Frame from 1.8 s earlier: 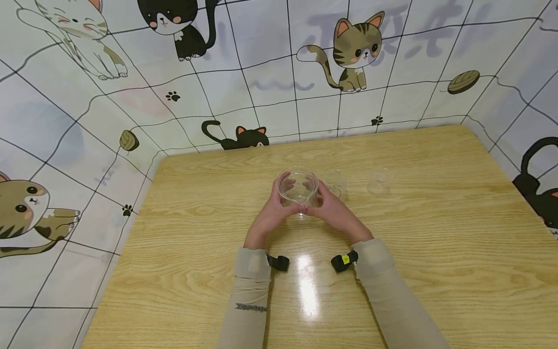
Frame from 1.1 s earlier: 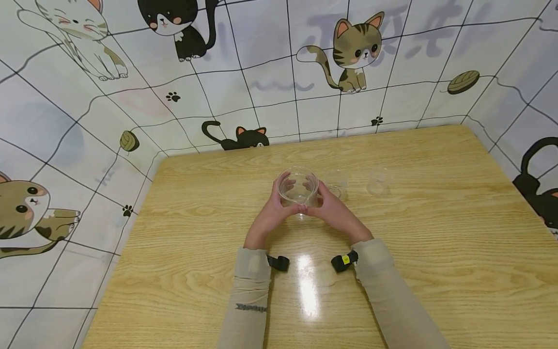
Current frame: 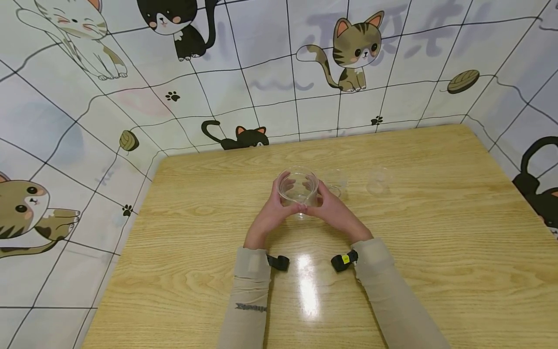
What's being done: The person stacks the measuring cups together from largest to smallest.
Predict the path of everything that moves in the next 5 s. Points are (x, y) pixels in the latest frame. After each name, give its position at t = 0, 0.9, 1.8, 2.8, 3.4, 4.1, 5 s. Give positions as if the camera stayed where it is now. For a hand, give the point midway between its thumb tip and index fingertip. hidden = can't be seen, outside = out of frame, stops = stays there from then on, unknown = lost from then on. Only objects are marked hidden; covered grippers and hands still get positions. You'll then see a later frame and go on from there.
right hand: (308, 191) (308, 190) (310, 189) (327, 175) (341, 166) (338, 172) (336, 178)

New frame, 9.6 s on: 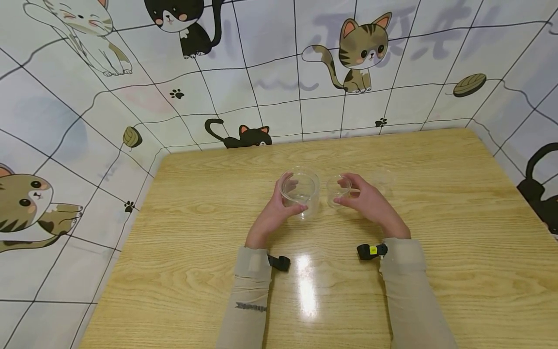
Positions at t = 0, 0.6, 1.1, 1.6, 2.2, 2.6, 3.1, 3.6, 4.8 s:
medium clear measuring cup: (339, 192) (339, 191) (338, 187) (334, 181) (336, 174) (336, 172) (334, 171) (327, 172) (311, 179)
right hand: (342, 186) (342, 185) (341, 180) (337, 176) (338, 172) (339, 171) (337, 169) (332, 170) (315, 178)

